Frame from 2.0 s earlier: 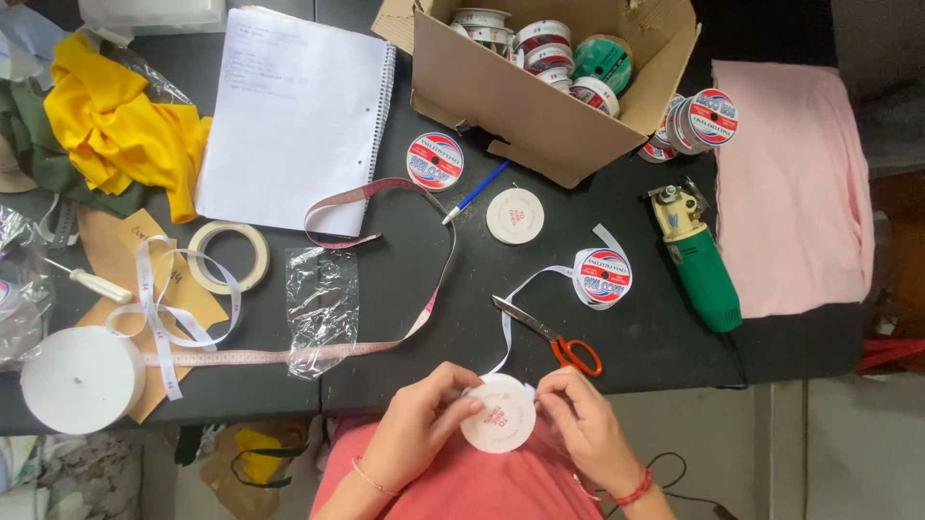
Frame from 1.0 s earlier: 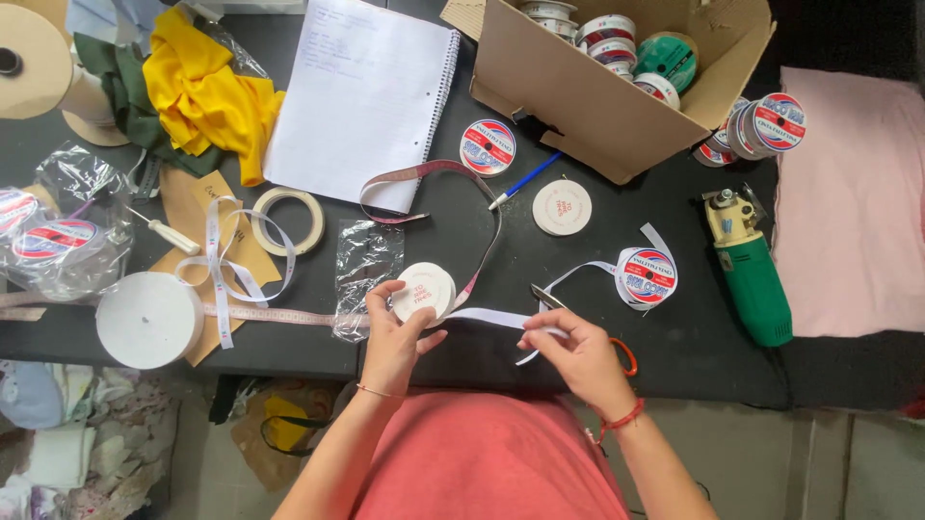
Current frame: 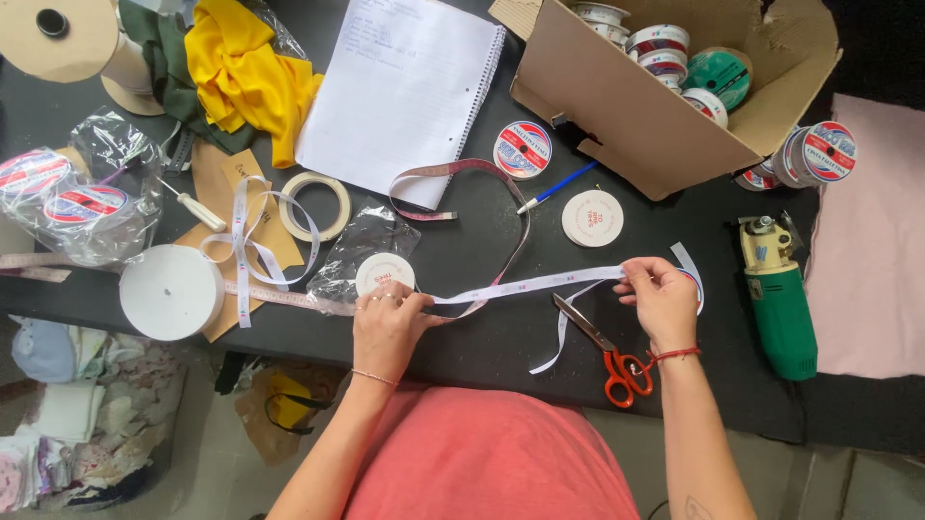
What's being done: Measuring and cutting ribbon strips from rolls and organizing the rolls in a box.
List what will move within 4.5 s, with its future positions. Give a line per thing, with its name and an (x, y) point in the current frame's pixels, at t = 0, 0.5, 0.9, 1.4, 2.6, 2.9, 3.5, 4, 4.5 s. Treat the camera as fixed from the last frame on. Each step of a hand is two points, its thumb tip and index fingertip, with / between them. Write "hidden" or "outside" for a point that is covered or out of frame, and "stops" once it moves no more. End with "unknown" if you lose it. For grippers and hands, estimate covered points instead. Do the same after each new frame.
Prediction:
orange-handled scissors: (607, 350) (601, 345) (607, 379) (467, 327) (645, 399) (652, 387) (652, 370) stops
ribbon spool with red and blue label: (672, 296) (672, 296) (672, 296) (672, 296) (672, 296) (672, 296) (673, 298) (684, 277) (495, 317)
white printed ribbon strip: (542, 283) (549, 268) (554, 268) (533, 252) (578, 261) (588, 255) (506, 290) (200, 194) (222, 223)
curled white ribbon strip: (562, 318) (562, 318) (562, 318) (562, 318) (562, 318) (562, 318) (502, 315) (233, 214) (237, 238)
left hand: (438, 314)/(426, 304) (449, 275)/(441, 260) (442, 275)/(441, 278) (451, 292)/(432, 270) (528, 302)/(518, 292) (592, 289)/(573, 258) (480, 292)/(480, 291) (257, 225)/(237, 190) (489, 304)/(498, 277)
right hand: (631, 265)/(625, 268) (617, 390)/(619, 361) (607, 426)/(605, 405) (463, 350)/(454, 357) (629, 431)/(639, 407) (657, 430)/(662, 399) (658, 321)/(686, 279) (653, 292)/(707, 248) (485, 360)/(521, 285)

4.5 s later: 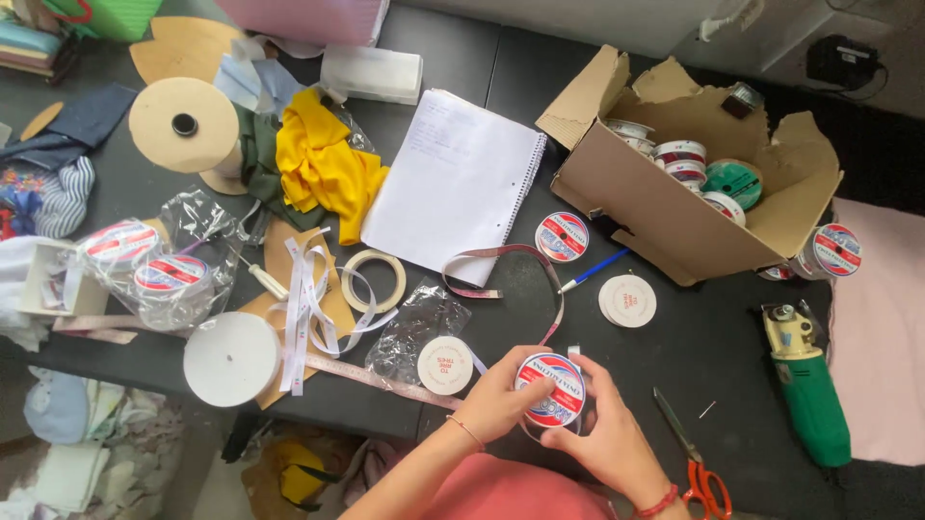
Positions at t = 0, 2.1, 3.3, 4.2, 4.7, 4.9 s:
ribbon spool with red and blue label: (549, 390) (450, 305) (464, 314) stops
long white printed ribbon strip: hidden (674, 342) (606, 374) (638, 372) (641, 368) (555, 389)
left hand: (548, 379)/(551, 352) (449, 318)/(426, 298) (564, 396)/(561, 380) (535, 388)/(532, 383) (536, 388)/(537, 388) (563, 393)/(557, 387)
right hand: (541, 433)/(569, 359) (806, 408)/(795, 400) (671, 373)/(675, 361) (766, 381)/(777, 373) (741, 374)/(772, 341) (579, 384)/(567, 347)

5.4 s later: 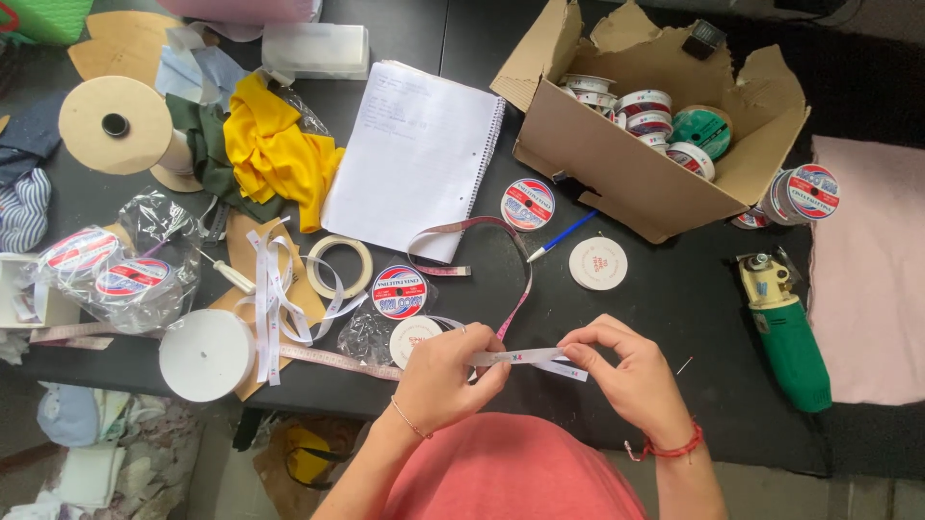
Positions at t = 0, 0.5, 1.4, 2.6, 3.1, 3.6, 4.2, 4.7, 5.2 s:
orange-handled scissors: (672, 410) (672, 410) (672, 410) hidden hidden (626, 400) (601, 386) (592, 380) (564, 358)
long white printed ribbon strip: (523, 355) (553, 352) (633, 338) (688, 261) (700, 259) (698, 259) (705, 259) stops
left hand: (499, 364)/(493, 365) (484, 367)/(482, 369) (474, 345)/(472, 345) (479, 301)/(489, 306) (510, 315)/(524, 319) (514, 310)/(526, 313) (524, 310)/(539, 312) (520, 318)/(539, 310) (520, 332)/(541, 313)
right hand: (565, 347)/(559, 353) (605, 341)/(599, 345) (724, 330)/(720, 328) unknown

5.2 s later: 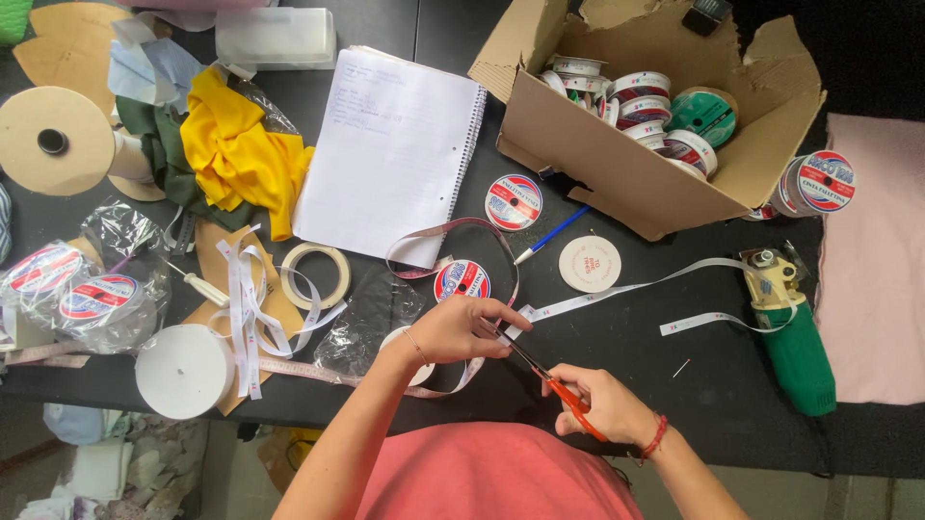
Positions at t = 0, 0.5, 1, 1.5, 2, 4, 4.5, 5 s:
orange-handled scissors: (549, 380) (551, 380) (631, 397) (620, 395) stops
ribbon spool with red and blue label: hidden hidden hidden hidden hidden (658, 60) (650, 309) (553, 483)
long white printed ribbon strip: (704, 263) (706, 263) (703, 284) (577, 267) (259, 357) (239, 319) stops
left hand: (503, 353)/(526, 331) (503, 358)/(528, 333) (500, 404)/(500, 403) (336, 464)/(293, 403) (94, 338)/(111, 334) (546, 280)/(535, 255) (639, 306)/(661, 264) (570, 484)/(544, 454)
right hand: (550, 428)/(550, 402) (552, 435)/(551, 402) (652, 437)/(646, 402) (581, 286)/(591, 280) (348, 361)/(332, 326) (621, 100)/(629, 106) (646, 336)/(650, 328) (579, 465)/(566, 452)

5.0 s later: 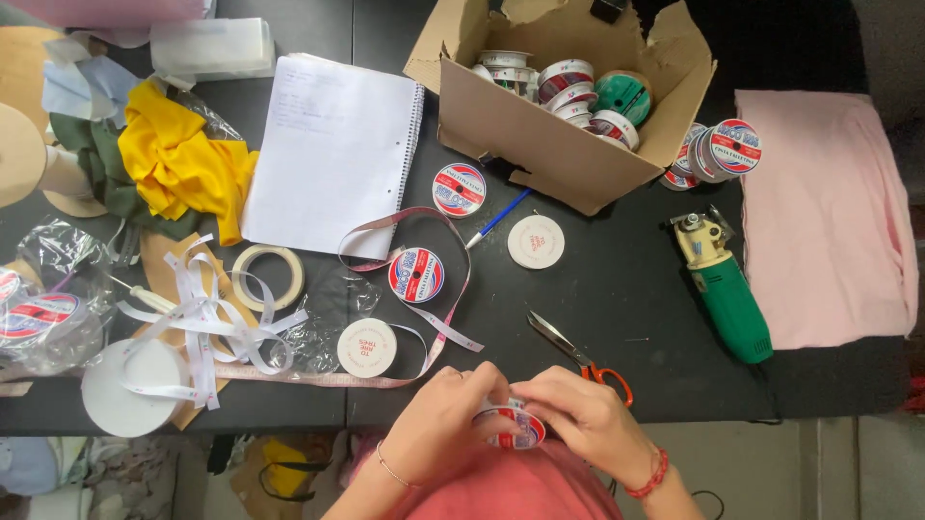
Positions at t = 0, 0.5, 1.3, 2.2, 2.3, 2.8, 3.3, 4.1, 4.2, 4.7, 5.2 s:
orange-handled scissors: (582, 361) (582, 361) (582, 361) (629, 415) (614, 418) (567, 372) (567, 372) (574, 370) (575, 366) (560, 366) (560, 366)
short white ribbon piece: hidden hidden (546, 351) (554, 328) stops
left hand: (524, 428)/(498, 403) (513, 447)/(529, 427) (518, 362)/(554, 351) (523, 352)/(514, 356) (523, 353)/(515, 358) (516, 362)/(512, 364) (512, 363)/(510, 367) (525, 409)/(521, 399) (521, 416)/(520, 405) (513, 428)/(527, 414) (509, 429)/(524, 416)
right hand: (530, 406)/(517, 397) (556, 419)/(552, 430) (552, 359)/(549, 345) (627, 445)/(628, 442) (626, 435)/(616, 451) (567, 396)/(571, 401) (566, 393)/(572, 400) (600, 399)/(589, 365) (601, 393)/(591, 370) (587, 355)/(586, 354) (532, 400)/(533, 402)

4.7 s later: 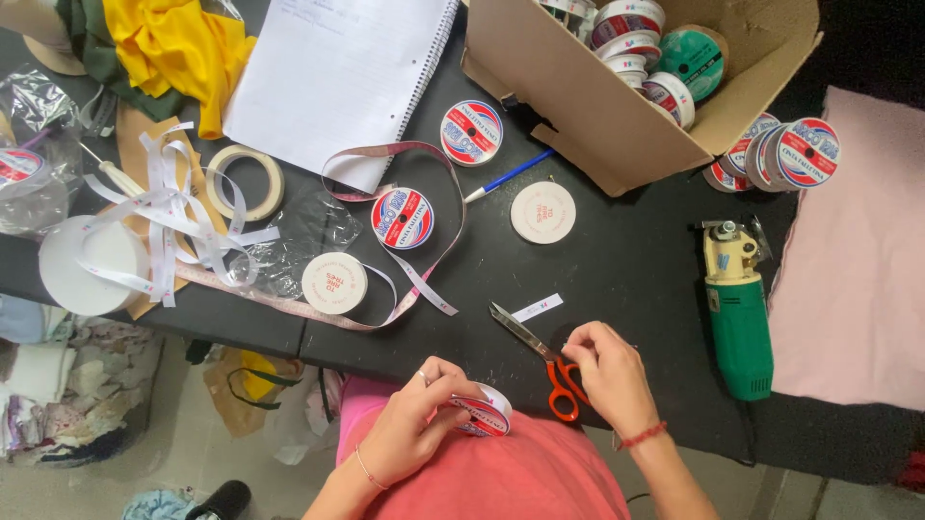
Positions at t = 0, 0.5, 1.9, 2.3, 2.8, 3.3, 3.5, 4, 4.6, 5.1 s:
ribbon spool with red and blue label: (478, 410) (478, 412) (542, 286) (542, 286) (542, 286) (542, 286) hidden hidden hidden hidden
small clear plastic bag: (302, 244) (302, 244) (302, 244) (305, 231) (438, 280) (464, 259) (464, 259) hidden hidden hidden
left hand: (462, 408)/(481, 399) (458, 409)/(477, 399) (286, 328)/(290, 322) (247, 294)/(230, 257) (317, 224)/(331, 212) (338, 199)/(355, 187) (289, 252)/(311, 250) (152, 476)/(176, 457) (214, 465)/(230, 449) (284, 430)/(294, 419)
right hand: (568, 350)/(567, 347) (491, 385)/(490, 388) (537, 286)/(548, 255) (522, 275)/(528, 253) (428, 278)/(456, 218) (504, 225)/(511, 192) (407, 232)/(403, 193) (227, 449)/(202, 442) (238, 364)/(233, 343) (238, 184)/(254, 167)

